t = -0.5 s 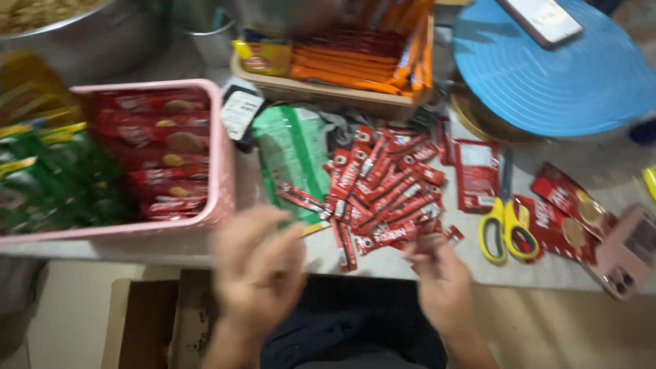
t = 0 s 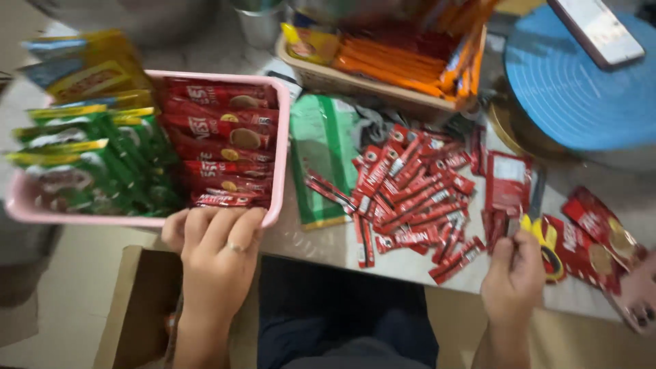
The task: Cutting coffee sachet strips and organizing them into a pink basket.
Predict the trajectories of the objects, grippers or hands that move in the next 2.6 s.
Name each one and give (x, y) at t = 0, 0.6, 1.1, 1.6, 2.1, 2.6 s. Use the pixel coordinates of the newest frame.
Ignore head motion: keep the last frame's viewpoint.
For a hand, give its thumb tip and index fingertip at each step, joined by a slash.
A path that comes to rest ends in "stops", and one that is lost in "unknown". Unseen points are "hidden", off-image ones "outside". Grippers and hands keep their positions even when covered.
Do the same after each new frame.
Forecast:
pink plastic basket of sachets: (152, 150) (231, 187) (242, 189) (200, 185) (181, 176) (186, 210)
small bunch of red coffee stick sachets: (499, 227) (506, 275) (465, 280) (365, 250) (379, 197) (388, 196)
left hand: (260, 223)/(260, 214) (304, 254)/(304, 248) (304, 248)/(306, 250) (303, 245)/(304, 247) (302, 250)/(302, 249) (220, 335)/(213, 342)
right hand: (505, 243)/(508, 234) (494, 287)/(502, 246) (487, 277)/(466, 260) (366, 268)/(386, 250) (392, 226)/(393, 189) (401, 212)/(394, 178)

